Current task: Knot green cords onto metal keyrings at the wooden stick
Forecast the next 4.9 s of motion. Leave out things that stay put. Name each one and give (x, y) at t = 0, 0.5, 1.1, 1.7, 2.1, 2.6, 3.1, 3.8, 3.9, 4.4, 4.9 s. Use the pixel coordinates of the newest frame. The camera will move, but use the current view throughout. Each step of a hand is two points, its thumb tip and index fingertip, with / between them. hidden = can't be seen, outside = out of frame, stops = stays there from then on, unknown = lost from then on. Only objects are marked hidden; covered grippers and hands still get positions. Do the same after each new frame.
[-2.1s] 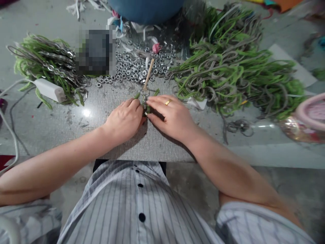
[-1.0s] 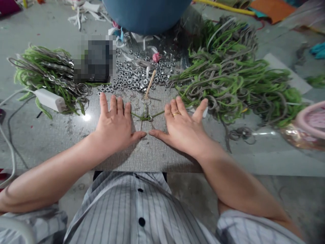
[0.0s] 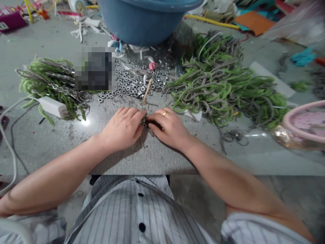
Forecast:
left hand: (142, 125)/(143, 116) (138, 123)/(137, 123) (135, 126)/(136, 124) (130, 125)/(139, 119) (129, 124)/(137, 118) (139, 128)/(136, 123) (136, 133)/(134, 135) (133, 129)/(128, 134) (132, 130)/(127, 134) (139, 130)/(135, 125) (134, 127)/(132, 128)
right hand: (149, 123)/(145, 122) (148, 122)/(146, 125) (149, 125)/(148, 128) (158, 124)/(148, 121) (156, 124)/(149, 122) (151, 130)/(152, 131) (147, 133)/(152, 133) (154, 127)/(158, 131) (155, 127)/(159, 131) (150, 129)/(151, 128) (155, 134)/(158, 136)

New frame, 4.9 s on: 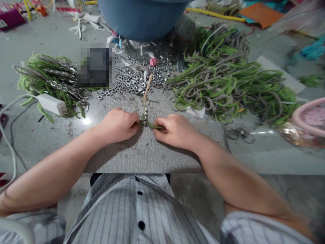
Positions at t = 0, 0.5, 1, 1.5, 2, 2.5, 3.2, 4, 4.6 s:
left hand: (135, 124)/(133, 125) (131, 131)/(128, 136) (139, 129)/(136, 126) (134, 120)/(137, 120) (131, 123)/(138, 119) (138, 125)/(135, 121) (134, 128)/(133, 132) (129, 123)/(137, 122) (128, 124)/(139, 124)
right hand: (156, 131)/(159, 134) (158, 135)/(163, 139) (146, 129)/(150, 125) (149, 124)/(145, 123) (155, 125)/(144, 123) (148, 128)/(149, 127) (151, 130)/(152, 132) (154, 126)/(143, 122) (155, 128)/(143, 123)

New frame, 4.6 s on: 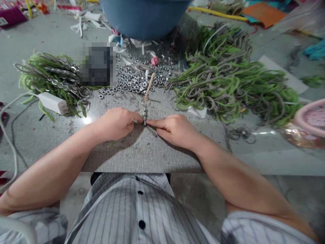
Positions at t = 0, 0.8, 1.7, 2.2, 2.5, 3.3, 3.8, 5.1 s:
knotted green and grey cord keychain with metal nuts: (145, 117) (145, 119) (87, 76) (69, 67) hidden hidden hidden hidden
green cord: hidden hidden hidden hidden hidden hidden (157, 93) (135, 98)
left hand: (129, 123)/(140, 123) (144, 122)/(148, 129) (71, 48)/(83, 62) (50, 52)/(56, 49) (58, 50)/(15, 23) (129, 103)/(134, 88) (137, 105)/(140, 86) (93, 54)/(91, 82)
right hand: (156, 127)/(143, 122) (146, 129)/(141, 130) (148, 127)/(137, 118) (148, 124)/(140, 118) (150, 121)/(142, 116) (187, 65)/(186, 66) (161, 90)/(157, 93) (165, 93)/(161, 95)

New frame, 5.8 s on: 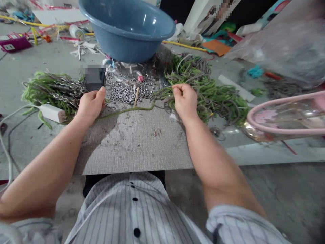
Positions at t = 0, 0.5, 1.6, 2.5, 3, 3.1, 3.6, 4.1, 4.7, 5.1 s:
grey cord: (159, 107) hidden (135, 119) (132, 115) (118, 111) (118, 110) (136, 115) stops
left hand: (105, 89)/(103, 105) (107, 94)/(104, 98) (134, 126)/(142, 114) (105, 92)/(102, 93) (139, 123)/(139, 124) (138, 122)/(137, 124) (128, 115)/(127, 120) (128, 115)/(127, 119) (126, 114)/(127, 116) (125, 115)/(128, 115)
right hand: (175, 90)/(170, 89) (156, 111)/(158, 109) (135, 123)/(134, 122) (150, 107)/(147, 110) (137, 123)/(137, 122) (138, 121)/(137, 121) (161, 103)/(164, 92) (181, 90)/(182, 82) (169, 99)/(166, 98) (169, 100)/(165, 97)

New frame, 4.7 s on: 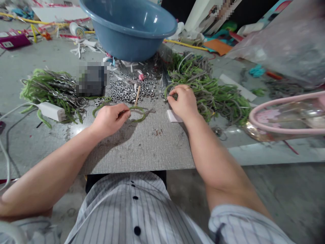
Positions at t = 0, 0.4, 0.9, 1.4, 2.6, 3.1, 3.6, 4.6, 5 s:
left hand: (127, 113)/(128, 115) (126, 114)/(128, 114) (127, 114)/(128, 115) (128, 116)/(130, 116) (124, 112)/(126, 113) (124, 112)/(125, 113) (127, 107)/(127, 106) (122, 107)/(125, 102) (126, 111)/(130, 110)
right hand: (170, 98)/(167, 97) (170, 99)/(166, 96) (171, 97)/(168, 94) (172, 98)/(167, 90) (211, 83)/(216, 73) (185, 94)/(181, 94) (170, 99)/(172, 102) (165, 94)/(168, 100) (150, 108)/(153, 113)

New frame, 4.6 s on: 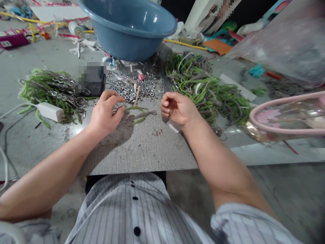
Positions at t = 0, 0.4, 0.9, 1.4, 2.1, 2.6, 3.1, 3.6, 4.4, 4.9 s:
thin metal wire: hidden hidden hidden hidden (172, 90) (161, 77) (143, 57) (142, 125) (145, 120) (142, 112)
left hand: (122, 107)/(125, 103) (125, 111)/(129, 110) (125, 112)/(130, 111) (126, 112)/(131, 113) (127, 113)/(131, 113) (133, 115)/(134, 118) (142, 123)/(139, 123) (141, 129)/(138, 132) (141, 136)/(139, 140) (128, 105)/(133, 111)
right hand: (165, 95)/(168, 101) (150, 109)/(152, 113) (169, 99)/(171, 99) (170, 99)/(172, 102) (170, 96)/(171, 101) (152, 124)/(156, 130) (133, 134)/(141, 138) (140, 117)/(140, 118) (155, 106)/(153, 110) (151, 110)/(149, 110)

